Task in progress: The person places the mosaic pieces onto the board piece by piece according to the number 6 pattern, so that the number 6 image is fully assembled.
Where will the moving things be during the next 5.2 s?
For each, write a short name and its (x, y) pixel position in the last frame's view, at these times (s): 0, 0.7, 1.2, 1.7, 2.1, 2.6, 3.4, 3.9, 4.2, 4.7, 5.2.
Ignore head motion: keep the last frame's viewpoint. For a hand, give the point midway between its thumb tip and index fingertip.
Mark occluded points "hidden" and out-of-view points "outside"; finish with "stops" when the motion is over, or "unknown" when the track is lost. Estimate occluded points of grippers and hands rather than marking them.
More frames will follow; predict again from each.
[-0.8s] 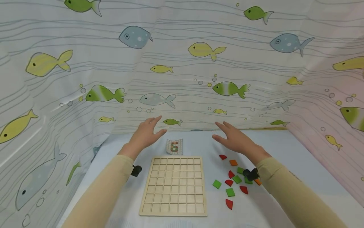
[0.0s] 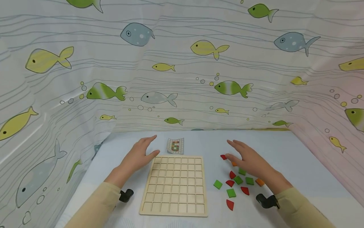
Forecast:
red quarter-circle tile: (230, 183) (230, 183) (230, 183) (230, 183) (230, 183) (230, 183) (232, 177) (215, 165) (203, 162) (187, 163) (184, 165)
left hand: (154, 144) (149, 162) (146, 179) (145, 189) stops
right hand: (224, 150) (228, 166) (230, 172) (229, 180) (228, 184) (227, 186) (227, 180) (210, 168) (199, 166) (183, 168) (180, 170)

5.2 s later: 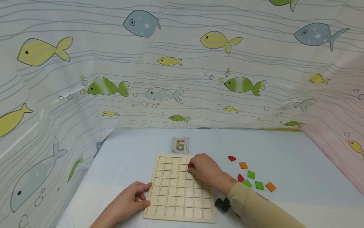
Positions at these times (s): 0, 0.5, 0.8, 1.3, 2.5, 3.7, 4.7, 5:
orange square tile: (271, 187) (271, 187) (271, 187) (271, 187) (271, 187) (271, 186) (245, 173) (228, 169)
right hand: (185, 172) (186, 171) (194, 170) (220, 175) (264, 182) (267, 189) (242, 178) (226, 173)

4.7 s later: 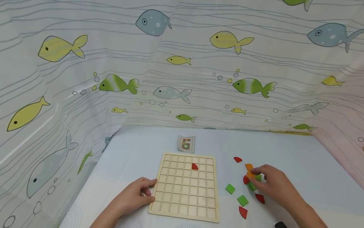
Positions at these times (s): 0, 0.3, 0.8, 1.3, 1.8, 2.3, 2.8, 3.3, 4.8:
orange square tile: (251, 175) (233, 170) (212, 167) (198, 166) (190, 166) stops
right hand: (248, 180) (232, 174) (210, 170) (195, 168) (188, 168) (184, 169) (184, 170) (186, 167) (230, 181)

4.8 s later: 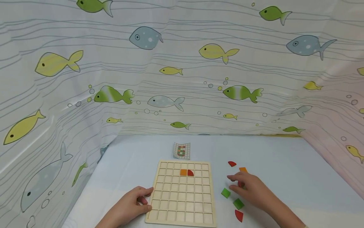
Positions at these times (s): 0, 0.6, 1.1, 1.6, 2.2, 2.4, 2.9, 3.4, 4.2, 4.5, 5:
red quarter-circle tile: (239, 215) (239, 215) (239, 215) (236, 219) (234, 219) (231, 212) (219, 195) (200, 182) (182, 173) (179, 172) (177, 172)
right hand: (225, 184) (235, 198) (234, 217) (231, 221) (231, 223) (229, 217) (217, 199) (198, 184) (179, 175) (176, 174) (173, 175)

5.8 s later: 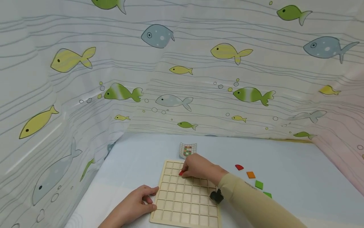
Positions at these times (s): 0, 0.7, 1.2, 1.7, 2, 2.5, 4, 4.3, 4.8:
green square tile: (245, 209) (245, 209) (245, 209) (245, 209) (245, 209) (245, 209) (239, 203) (231, 199) (213, 190)
right hand: (179, 177) (185, 178) (202, 179) (220, 187) (230, 194) (239, 203) (236, 206) (227, 201) (209, 192)

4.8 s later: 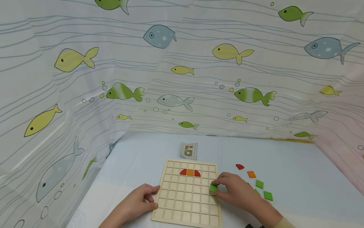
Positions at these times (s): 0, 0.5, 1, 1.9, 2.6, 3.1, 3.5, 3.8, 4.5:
green square tile: (213, 189) (197, 180) (188, 177) (182, 179) stops
right hand: (210, 191) (193, 182) (183, 179) (177, 182) (182, 181) (199, 181) (214, 180) (225, 178) (243, 175)

